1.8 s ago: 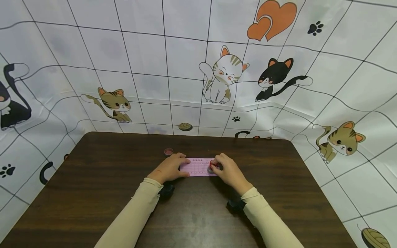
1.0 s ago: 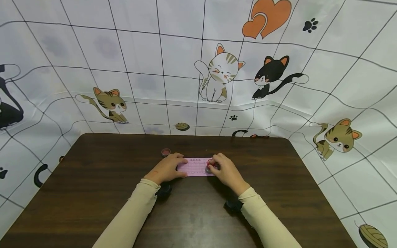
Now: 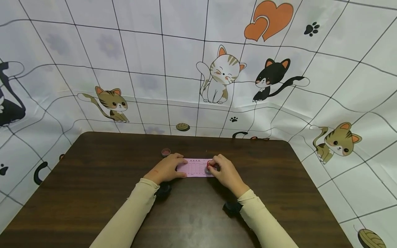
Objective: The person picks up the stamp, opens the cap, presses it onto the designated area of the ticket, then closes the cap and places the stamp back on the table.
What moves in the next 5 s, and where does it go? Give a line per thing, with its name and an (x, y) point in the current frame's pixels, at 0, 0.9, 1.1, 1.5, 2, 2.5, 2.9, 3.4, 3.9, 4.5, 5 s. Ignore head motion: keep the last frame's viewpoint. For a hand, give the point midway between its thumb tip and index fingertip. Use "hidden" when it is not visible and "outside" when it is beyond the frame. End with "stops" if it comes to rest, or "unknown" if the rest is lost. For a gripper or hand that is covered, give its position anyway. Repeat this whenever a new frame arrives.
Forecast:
red and grey stamp: (209, 167) (209, 167) (209, 167) (215, 157) (220, 150) (221, 150) (221, 150) (221, 151) (220, 150) (218, 150) (217, 150)
round grey stamp cap: (166, 152) (166, 152) (166, 152) (166, 152) (166, 152) (166, 152) (166, 152) (166, 153) (170, 151) (178, 149) (183, 151)
left hand: (185, 168) (185, 169) (185, 169) (186, 169) (186, 167) (172, 148) (164, 151) (165, 153) (169, 151) (178, 148) (182, 151)
right hand: (207, 167) (207, 168) (208, 167) (215, 151) (223, 149) (225, 149) (224, 151) (224, 151) (223, 151) (221, 151) (219, 151)

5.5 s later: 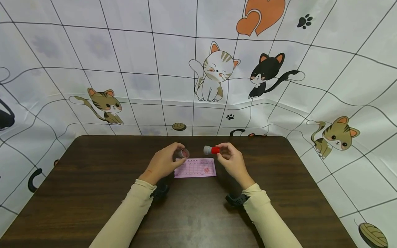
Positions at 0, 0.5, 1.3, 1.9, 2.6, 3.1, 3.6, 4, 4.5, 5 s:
red and grey stamp: (212, 150) (210, 151) (203, 155) (202, 156) (202, 156) stops
round grey stamp cap: (184, 154) (187, 154) (190, 156) (191, 156) (192, 156) (194, 157) stops
left hand: (183, 154) (186, 154) (189, 158) (190, 158) (191, 158) (194, 158) stops
right hand: (215, 150) (213, 151) (207, 156) (205, 157) stops

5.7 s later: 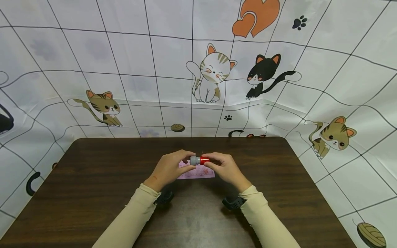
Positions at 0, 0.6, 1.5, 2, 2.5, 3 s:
red and grey stamp: (202, 161) (201, 161) (211, 155) (221, 150) (227, 149) (229, 147)
round grey stamp cap: (193, 161) (192, 161) (203, 155) (214, 150) (221, 149) (223, 147)
left hand: (192, 162) (192, 162) (183, 160) (179, 163) (181, 165) (181, 168)
right hand: (201, 161) (200, 160) (211, 155) (221, 151) (227, 149) (229, 146)

